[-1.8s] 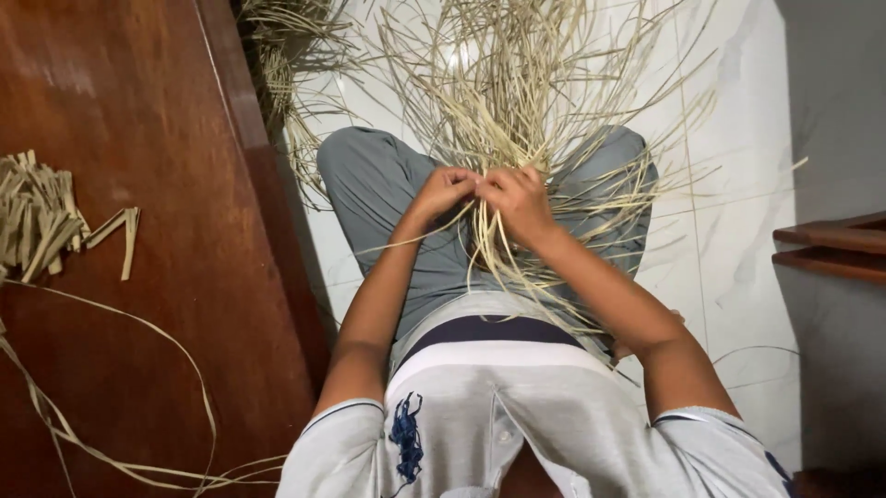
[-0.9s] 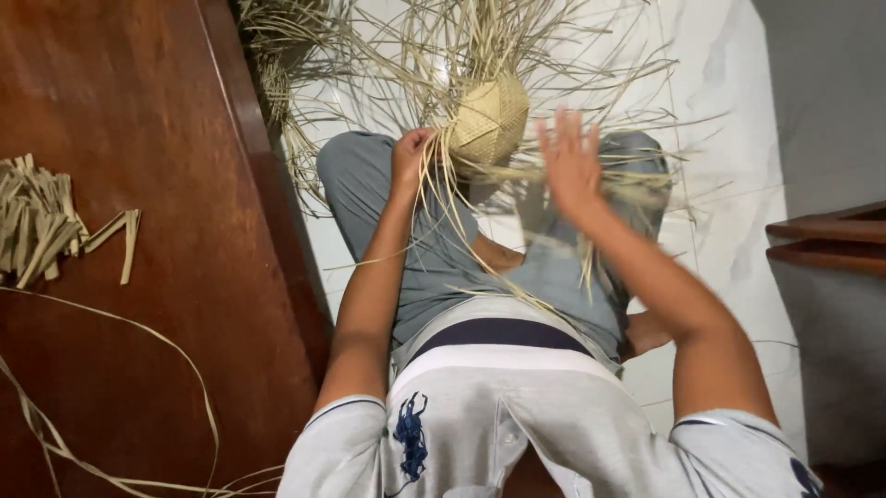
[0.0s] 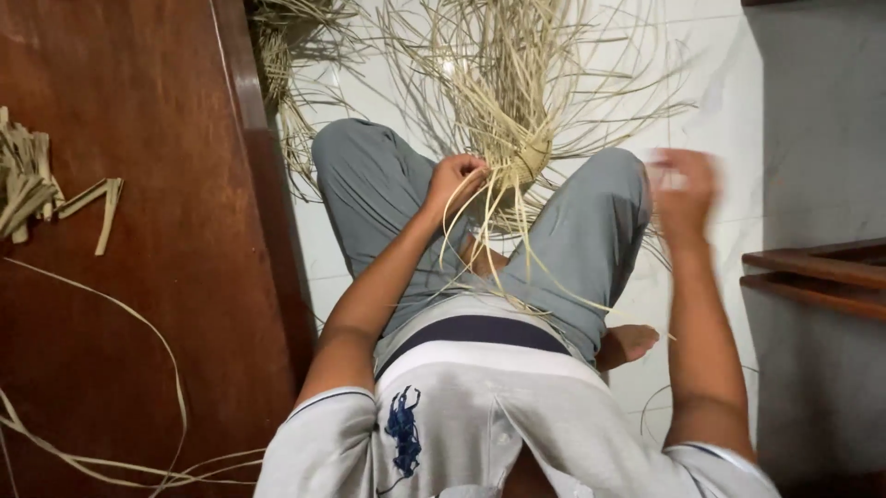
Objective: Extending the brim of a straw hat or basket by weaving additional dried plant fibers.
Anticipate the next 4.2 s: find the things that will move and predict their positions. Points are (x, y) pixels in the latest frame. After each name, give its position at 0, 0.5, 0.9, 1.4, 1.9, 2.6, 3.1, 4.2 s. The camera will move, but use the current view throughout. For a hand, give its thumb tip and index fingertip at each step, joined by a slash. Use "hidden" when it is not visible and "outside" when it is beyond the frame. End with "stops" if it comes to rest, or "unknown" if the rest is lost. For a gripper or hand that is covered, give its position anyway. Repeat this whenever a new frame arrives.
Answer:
right hand: (658, 169)/(659, 156) (488, 187)/(484, 182) (487, 189)/(489, 168) (485, 183)/(480, 170) (491, 190)/(482, 169) (520, 205)/(533, 174) (502, 188)/(517, 165) (489, 184)/(497, 184)

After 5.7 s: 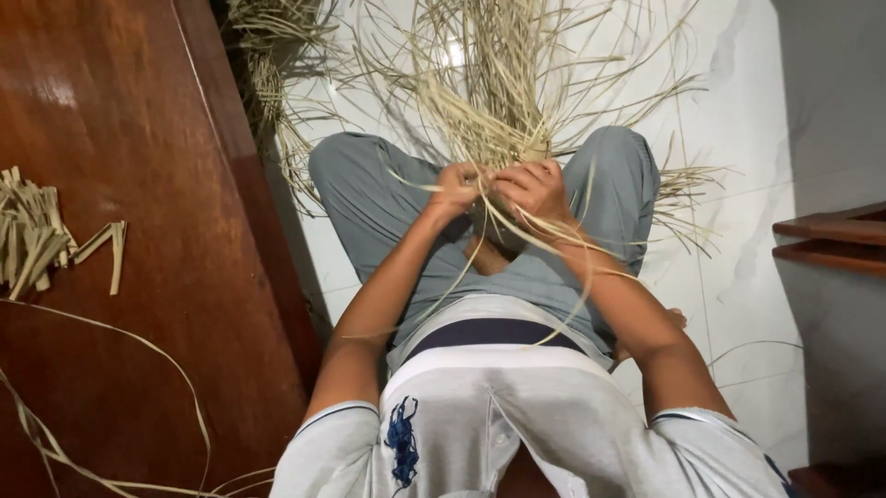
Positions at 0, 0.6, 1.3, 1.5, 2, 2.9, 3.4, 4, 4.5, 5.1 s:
partly woven straw hat with long loose fibers: (512, 155) (510, 155) (510, 153) (513, 155) (510, 152) (510, 151) (514, 149) (506, 147) (507, 124) (494, 148)
left hand: (491, 176)/(487, 176) (486, 178)/(488, 173) (496, 176)/(497, 167) (496, 173)/(492, 170) (496, 173)/(496, 174) (499, 170)/(494, 174) (501, 163)/(495, 173) (501, 167)/(497, 171) (506, 150)/(500, 152) (504, 161)/(505, 151)
right hand: (495, 192)/(493, 186) (493, 177)/(492, 174) (498, 172)/(500, 163) (501, 182)/(502, 182) (509, 173)/(505, 172) (509, 176)/(500, 174) (507, 178)/(508, 181) (507, 167)/(508, 164) (509, 134)/(508, 135) (519, 154)/(519, 148)

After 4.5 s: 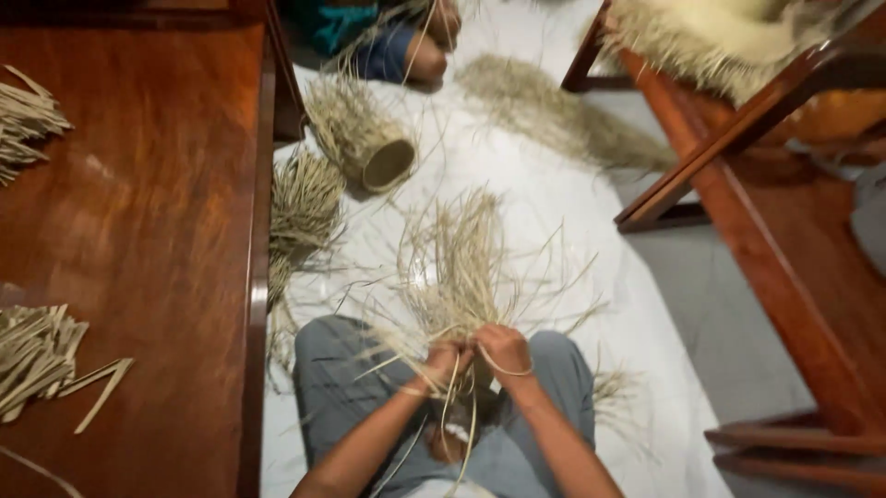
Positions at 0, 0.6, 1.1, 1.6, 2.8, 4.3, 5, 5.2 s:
partly woven straw hat with long loose fibers: (473, 332) (462, 348) (460, 350) (463, 353) (477, 351) (487, 327) (473, 331) (478, 335)
left hand: (471, 353)/(466, 354) (469, 359)/(471, 352) (469, 347)/(458, 346) (478, 328)/(471, 330) (480, 344)/(470, 346) (476, 298)/(463, 314) (313, 276)/(317, 269) (397, 295)/(397, 295)
right hand: (475, 339)/(474, 338) (482, 356)/(482, 352) (492, 385)/(482, 362) (483, 345)/(485, 323) (488, 348)/(490, 355) (415, 358)/(416, 333) (490, 345)/(478, 368) (477, 337)/(466, 359)

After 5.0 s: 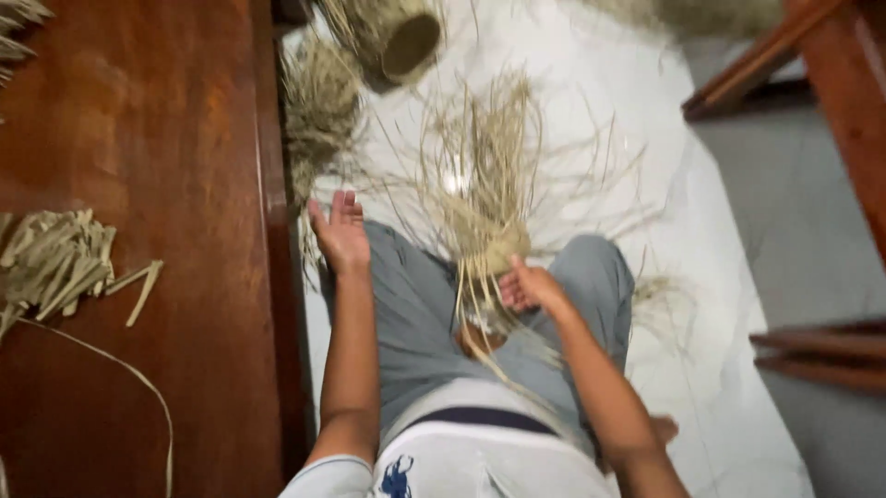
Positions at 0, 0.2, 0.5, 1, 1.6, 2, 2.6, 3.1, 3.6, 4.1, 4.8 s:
left hand: (316, 208)/(320, 199) (405, 219)/(405, 218) (492, 245)/(485, 240) (485, 241)/(485, 236) (475, 254)/(470, 253) (469, 259)/(468, 256) (474, 269)/(468, 260) (485, 272)/(484, 268) (488, 264)/(489, 263) (481, 249)/(484, 248) (483, 255)/(486, 251)
right hand: (514, 259)/(503, 283) (499, 253)/(489, 276) (491, 262)/(487, 268) (552, 225)/(552, 216) (482, 278)/(483, 297) (485, 263)/(480, 269) (503, 264)/(497, 266) (494, 273)/(492, 277) (502, 279)/(504, 249) (487, 246)/(495, 247) (490, 250)/(491, 248)

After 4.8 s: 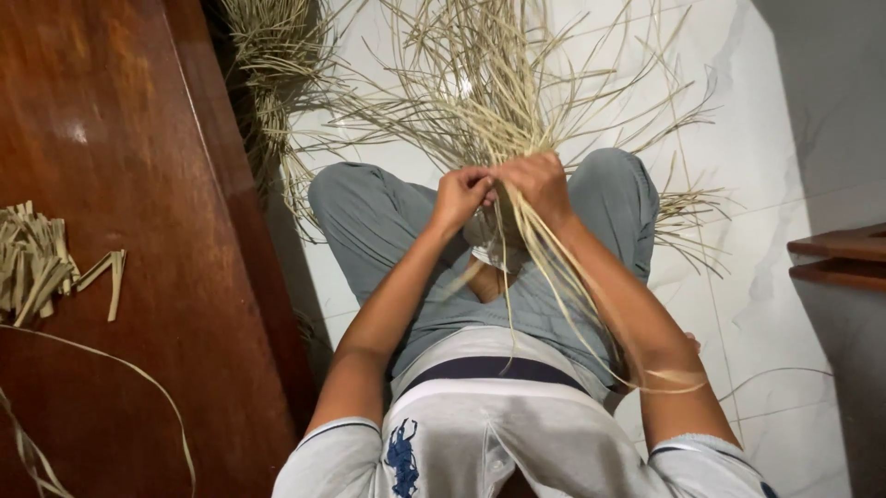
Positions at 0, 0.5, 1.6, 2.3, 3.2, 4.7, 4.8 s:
right hand: (496, 177)/(497, 174) (494, 179)/(498, 176) (498, 168)/(501, 155) (502, 176)/(505, 165) (508, 185)/(508, 183) (511, 178)/(516, 180) (509, 179)/(508, 173)

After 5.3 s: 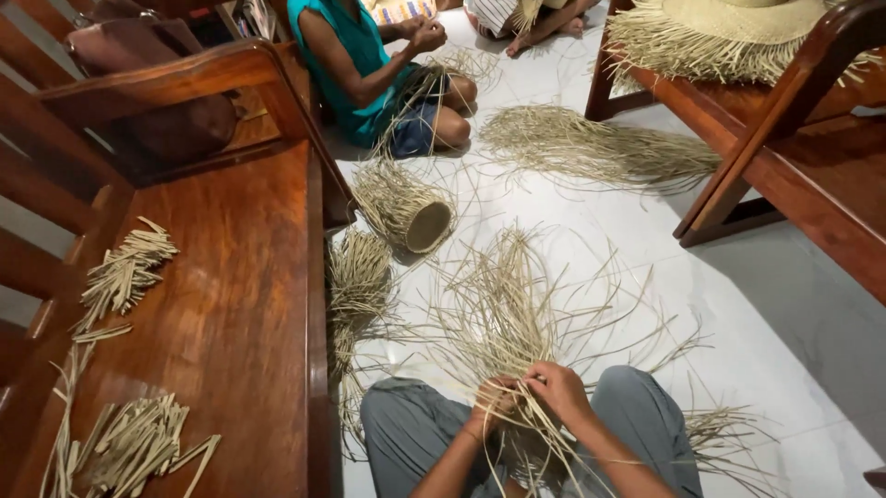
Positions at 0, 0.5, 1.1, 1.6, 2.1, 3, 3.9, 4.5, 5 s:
left hand: (521, 397)/(523, 388) (514, 369)/(511, 365) (490, 356)/(493, 340) (455, 313)/(462, 328) (473, 358)/(469, 362) (523, 386)/(517, 389) (521, 378)/(510, 370) (481, 398)/(478, 399) (504, 401)/(502, 395)
right hand: (530, 385)/(530, 381) (547, 401)/(532, 374) (557, 400)/(564, 357) (763, 456)/(813, 413) (519, 392)/(529, 383) (520, 387)/(530, 400) (476, 414)/(477, 406) (538, 401)/(546, 417) (511, 396)/(510, 410)

